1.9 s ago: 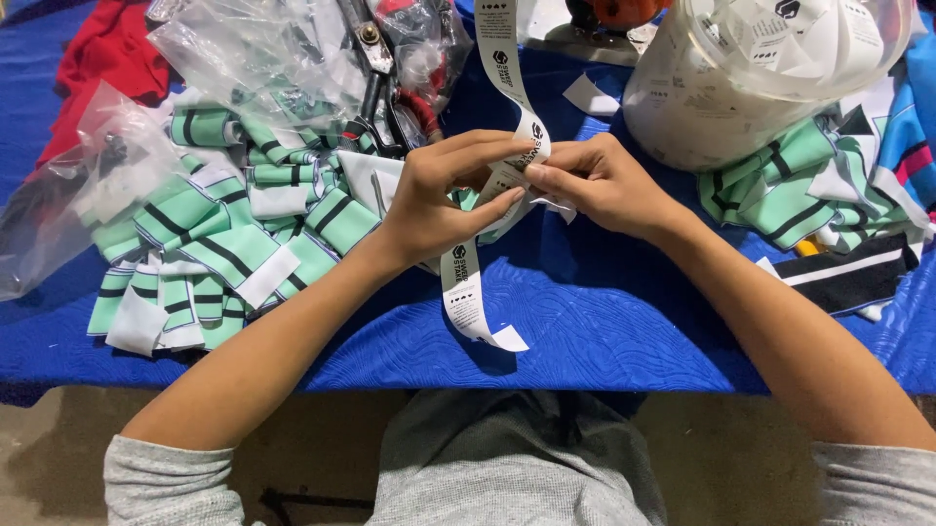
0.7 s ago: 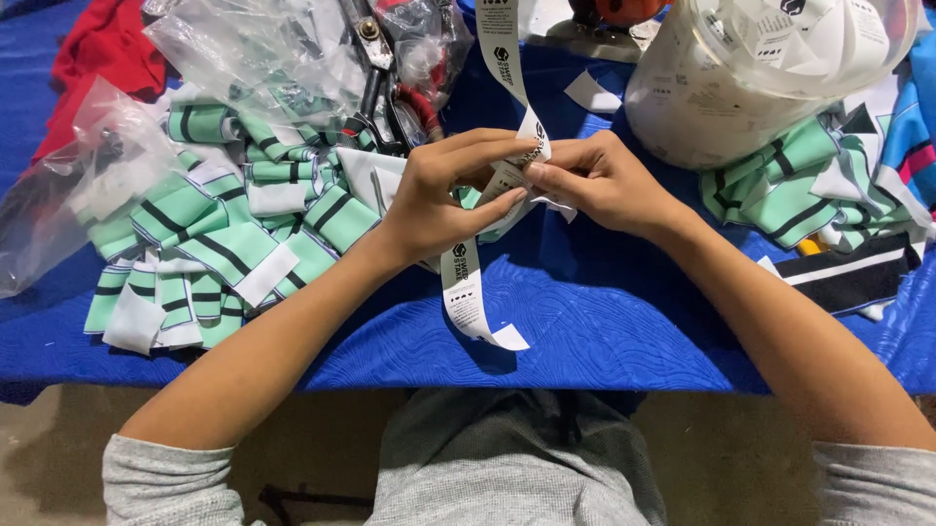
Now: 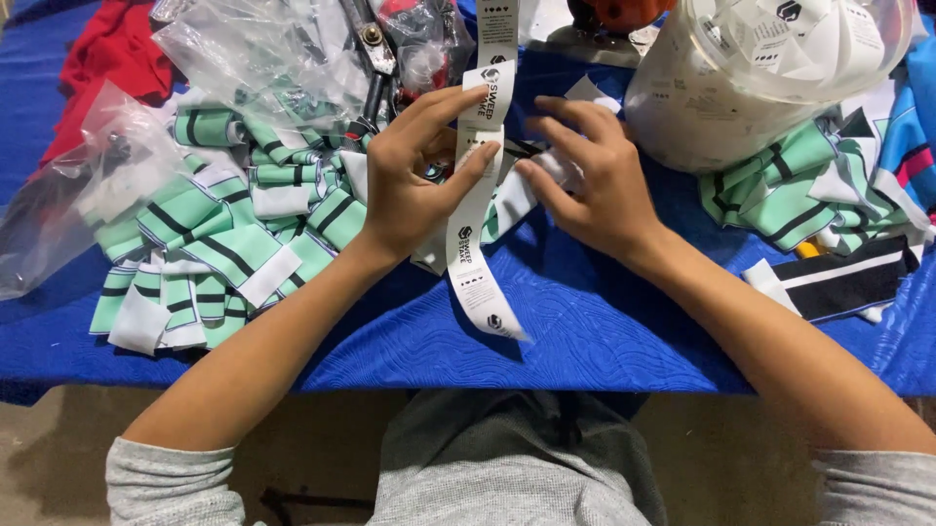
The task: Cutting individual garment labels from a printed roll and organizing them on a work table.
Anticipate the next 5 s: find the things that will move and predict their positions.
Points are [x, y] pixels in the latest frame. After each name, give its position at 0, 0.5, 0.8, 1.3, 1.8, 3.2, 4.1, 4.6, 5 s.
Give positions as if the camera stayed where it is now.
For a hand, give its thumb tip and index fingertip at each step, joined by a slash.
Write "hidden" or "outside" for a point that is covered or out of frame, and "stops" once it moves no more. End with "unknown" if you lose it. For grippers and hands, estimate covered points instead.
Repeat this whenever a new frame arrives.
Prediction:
long white printed label ribbon: [496, 51] [506, 56] [506, 56] [506, 56] [506, 56] [506, 56] [502, 68] [508, 76] [519, 116]
thread snips wrapped in white cloth: [553, 168] [578, 173] stops
long cut white label piece: [471, 241] [489, 236] [528, 166] [522, 150] [548, 128] [523, 193] [863, 35] hidden hidden
left hand: [493, 143]/[484, 93] [501, 150]/[491, 77] [527, 189]/[533, 177] [511, 165]/[533, 148] [516, 172]/[526, 156] [512, 167]/[519, 164] [526, 202]/[538, 143] [507, 195]/[520, 171] [528, 248]/[535, 249]
right hand: [521, 166]/[527, 127] [530, 170]/[540, 164] [584, 109]/[573, 89] [525, 159]/[527, 179] [577, 124]/[557, 120] [532, 168]/[539, 128] outside [741, 29]/[776, 99] [748, 25]/[770, 17]

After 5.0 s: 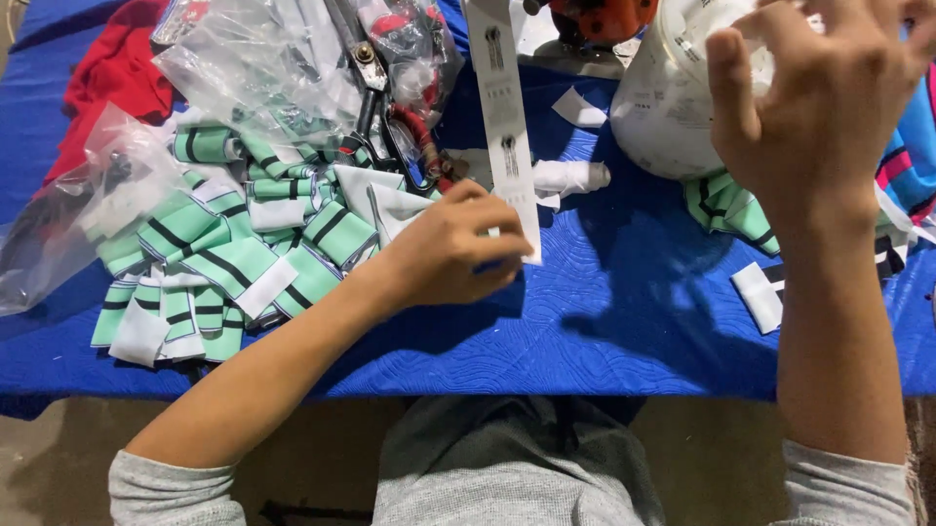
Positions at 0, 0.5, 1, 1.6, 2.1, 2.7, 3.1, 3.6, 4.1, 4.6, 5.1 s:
long white printed label ribbon: [505, 129] [489, 144] [504, 146] [504, 151] [492, 150] [482, 133] [489, 118] [511, 131] [518, 130] stops
thread snips wrapped in white cloth: [566, 178] [540, 177] [581, 156] [568, 170] [569, 172] [555, 175] [559, 210] [555, 227] [555, 232] stops
left hand: [518, 256]/[524, 256] [515, 227]/[518, 219] [520, 256]/[516, 223] [490, 170]/[475, 162] [483, 169]/[464, 122] [497, 192]/[493, 167] [501, 192]/[500, 149] [517, 218]/[528, 160] [521, 224]/[530, 165] stops
right hand: [716, 41]/[741, 31] [556, 199]/[544, 160] [558, 177]/[579, 160] [522, 197]/[536, 213] [523, 193]/[529, 199] [567, 139]/[535, 172] [551, 180]/[526, 211] [545, 204]/[514, 216] [541, 209]/[523, 231] stops

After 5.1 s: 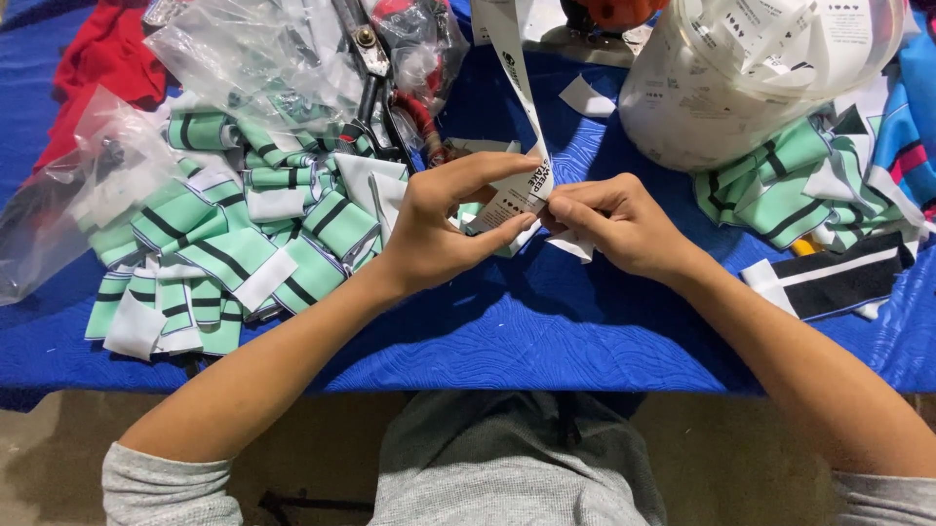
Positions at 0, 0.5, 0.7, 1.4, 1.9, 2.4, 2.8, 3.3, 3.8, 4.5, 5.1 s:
long white printed label ribbon: [531, 120] [533, 118] [535, 120] [535, 125] [537, 126] [538, 125] [537, 125] [537, 126] [538, 128] [493, 76] [497, 83]
thread snips wrapped in white cloth: [565, 228] [563, 228] [563, 229] [556, 232] [557, 233] [556, 232] [555, 232] [554, 232] [555, 232] [567, 180] [566, 180]
short cut white label piece: hidden hidden hidden hidden hidden hidden hidden hidden hidden [482, 171] [576, 141]
left hand: [530, 219]/[541, 156] [533, 220]/[542, 158] [535, 221]/[545, 158] [535, 223]/[544, 162] [535, 225]/[545, 160] [537, 224]/[547, 162] [537, 227]/[547, 163] [540, 227]/[550, 163] [540, 227]/[550, 162] [508, 174]/[483, 104] [490, 156]/[494, 126]
right hand: [550, 202]/[530, 229] [550, 205]/[529, 228] [549, 204]/[530, 231] [545, 199]/[540, 238] [541, 200]/[545, 243] [541, 201]/[547, 245] [543, 202]/[547, 245] [543, 201]/[549, 245] [543, 201]/[545, 240] [554, 173]/[549, 144] [574, 176]/[584, 134]

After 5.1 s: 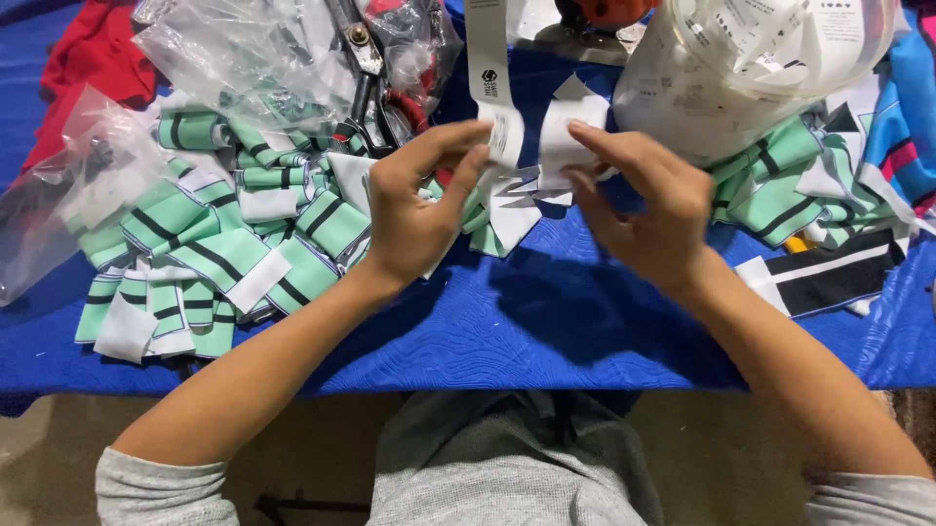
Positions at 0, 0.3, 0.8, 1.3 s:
long white printed label ribbon: [491, 80] [501, 90] [517, 142] [502, 144]
short cut white label piece: [570, 139] [791, 36] hidden hidden
left hand: [485, 153]/[488, 124] [521, 196]/[516, 126] [530, 290]/[557, 266] [521, 226]/[528, 192]
right hand: [569, 173]/[579, 131] [804, 37]/[809, 40] [736, 81]/[734, 81] [766, 97]/[788, 20]

